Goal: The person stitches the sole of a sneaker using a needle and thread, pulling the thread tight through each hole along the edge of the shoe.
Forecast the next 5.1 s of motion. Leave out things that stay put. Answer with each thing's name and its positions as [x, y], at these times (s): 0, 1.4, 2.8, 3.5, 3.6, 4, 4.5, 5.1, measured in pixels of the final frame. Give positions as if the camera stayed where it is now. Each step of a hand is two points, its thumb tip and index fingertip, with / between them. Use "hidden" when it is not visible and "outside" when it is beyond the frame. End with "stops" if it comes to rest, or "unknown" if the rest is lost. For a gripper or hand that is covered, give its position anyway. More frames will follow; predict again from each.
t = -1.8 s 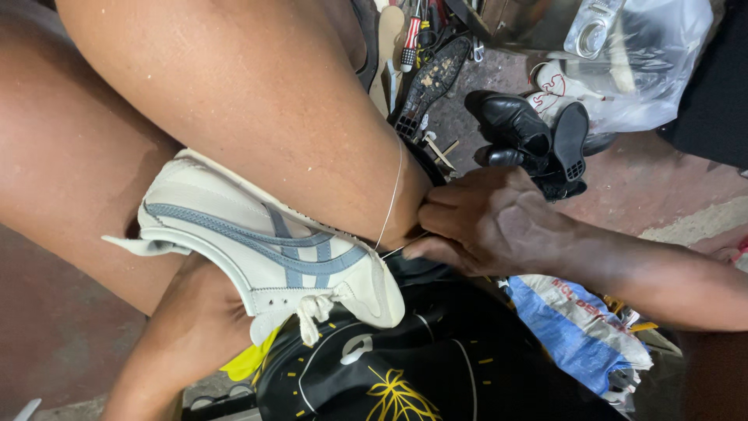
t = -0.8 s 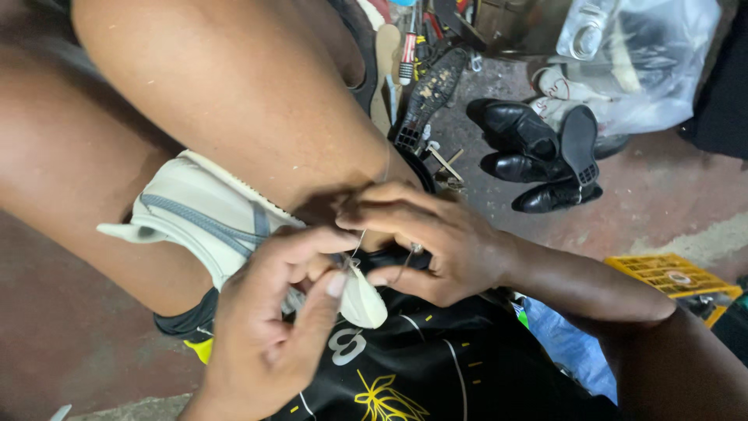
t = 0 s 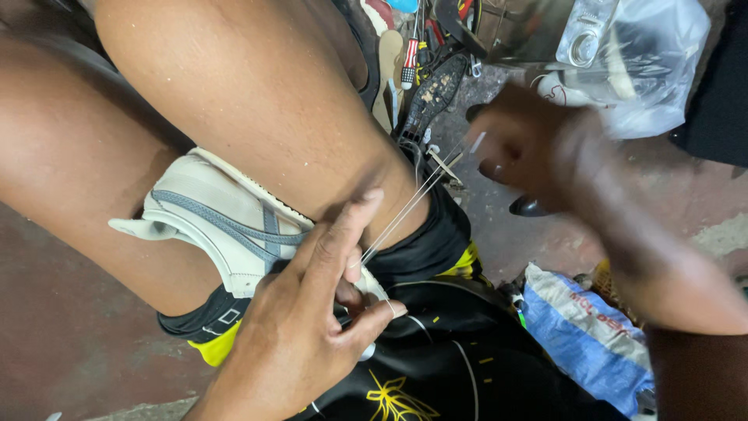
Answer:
cream sneaker with blue-grey stripes: [240, 228] [262, 254] [274, 251] [261, 249] [260, 243] [260, 251] [269, 273] [266, 274]
stitching awl with brass-colored handle: hidden [408, 264] [407, 263] hidden hidden hidden [386, 234] [390, 236]
white stitching thread: [407, 210] [373, 257] [382, 265] [375, 258] [371, 261] [380, 254] [393, 201] [93, 351]
left hand: [394, 315]/[363, 188] [265, 298]/[273, 270] [240, 278]/[242, 262] [261, 281]/[269, 263] [258, 279]/[267, 262] [245, 317]/[255, 278] [263, 320]/[270, 267] [292, 353]/[307, 283]
right hand: [488, 130]/[485, 130] [362, 305]/[342, 248] [369, 305]/[355, 255] [402, 315]/[370, 209] [386, 313]/[357, 224] [404, 247]/[421, 245] [368, 253]/[382, 271] [370, 240]/[380, 262]

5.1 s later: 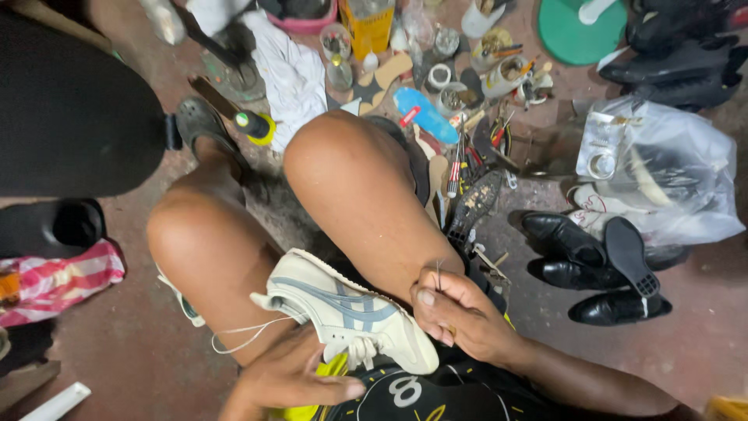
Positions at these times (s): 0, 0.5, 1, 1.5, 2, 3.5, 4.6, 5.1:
cream sneaker with blue-grey stripes: [344, 313] [319, 292] [320, 294] [337, 288] [334, 285] [324, 271] [340, 279] [341, 277]
stitching awl with brass-colored handle: [439, 287] [483, 259] [451, 287] [411, 322] [359, 367] [343, 363] [413, 315] hidden
white stitching thread: [240, 336] [404, 264] [413, 269] [437, 272] [420, 266] stops
left hand: [356, 385]/[373, 325] [274, 360]/[313, 250] [273, 381]/[330, 254] [304, 391]/[350, 266] [320, 400]/[340, 268] [326, 374]/[329, 254] [403, 341]/[388, 314] [408, 334]/[390, 312]
right hand: [424, 288]/[431, 309] [482, 226]/[462, 238] [496, 225]/[480, 242] [409, 352]/[379, 344] [389, 358]/[367, 339] [403, 355]/[357, 343] [469, 351]/[426, 317] [439, 331]/[416, 310]

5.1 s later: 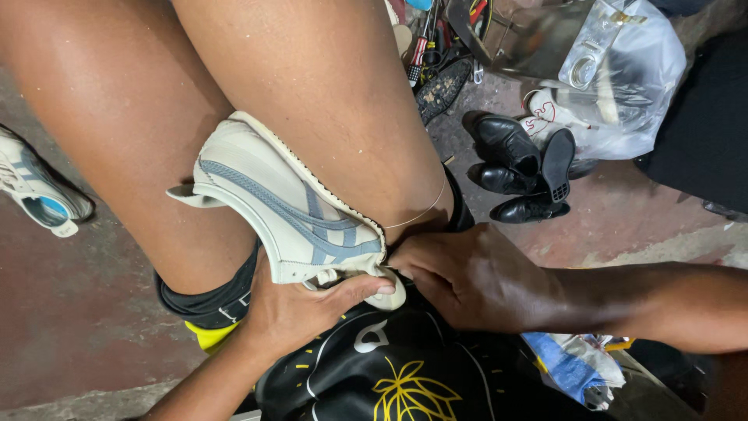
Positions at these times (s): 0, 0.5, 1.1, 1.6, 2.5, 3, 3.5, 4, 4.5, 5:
cream sneaker with blue-grey stripes: [294, 213] [302, 224] [295, 213] [294, 216] [302, 234] [300, 228] [311, 231] [318, 228] [305, 240] [299, 244]
white stitching thread: [415, 216] [415, 216] [415, 216] [415, 216] [267, 276] [114, 272] [430, 219] [430, 219] [410, 231] [397, 239]
left hand: [385, 286]/[360, 257] [382, 302]/[365, 268] [385, 278]/[366, 256] [381, 288]/[362, 267] [225, 276]/[242, 274] [311, 257]/[298, 221] [313, 279]/[296, 250] [305, 329]/[306, 327] [315, 276]/[320, 261] [304, 267]/[303, 242]
right hand: [420, 281]/[397, 259] [443, 286]/[409, 264] [427, 292]/[398, 257] [423, 280]/[416, 268] [367, 323]/[345, 306] [362, 312]/[356, 306] [369, 314]/[367, 306] [382, 315]/[380, 307] [393, 276]/[382, 254] [440, 265]/[417, 258]

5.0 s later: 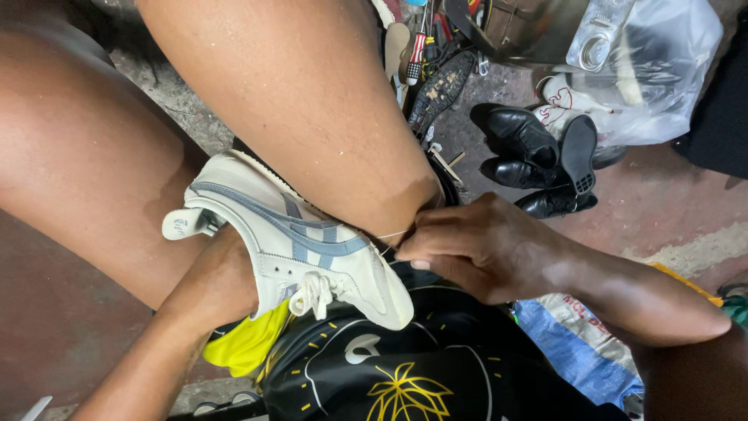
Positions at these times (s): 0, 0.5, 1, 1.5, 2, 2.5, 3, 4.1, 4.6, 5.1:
cream sneaker with blue-grey stripes: [294, 243] [291, 250] [296, 245] [285, 245] [285, 243] [293, 245] [296, 236] [269, 219] stops
stitching awl with brass-colored handle: hidden hidden [389, 249] [374, 252] hidden hidden hidden [460, 202] [456, 226] [482, 229]
white stitching thread: [392, 236] [395, 237] [399, 230] [402, 223] [395, 228] [407, 229] [411, 232] [422, 247] [395, 242] [412, 259]
left hand: [299, 266]/[298, 240] [297, 280]/[307, 251] [304, 279]/[312, 250] [298, 280]/[303, 259] [298, 278]/[305, 253] [290, 287]/[298, 256] [306, 300]/[328, 265] [405, 283]/[405, 252] [390, 258]/[379, 242] [367, 284]/[381, 247]
right hand: [430, 265]/[405, 257] [425, 272]/[406, 261] [430, 259]/[402, 243] [421, 277]/[395, 251] [421, 272]/[399, 257] [414, 270]/[459, 247] [446, 267]/[495, 246] [437, 243]/[440, 249] [402, 249]/[388, 218] [444, 268]/[452, 271]

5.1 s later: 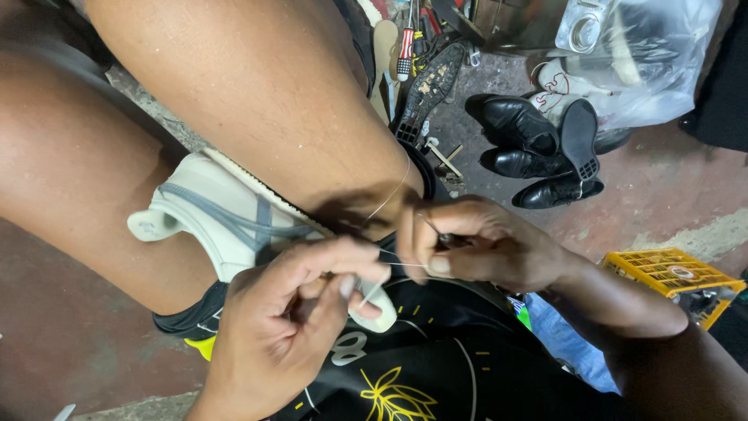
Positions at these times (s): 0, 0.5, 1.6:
stitching awl with brass-colored handle: [446, 239] [484, 238] hidden
white stitching thread: [397, 264] [396, 273] [445, 180]
left hand: [353, 291]/[364, 254] [355, 300]/[337, 257] [388, 323]/[363, 194]
right hand: [429, 273]/[438, 275] [446, 275]/[459, 274] [573, 41]/[596, 31]

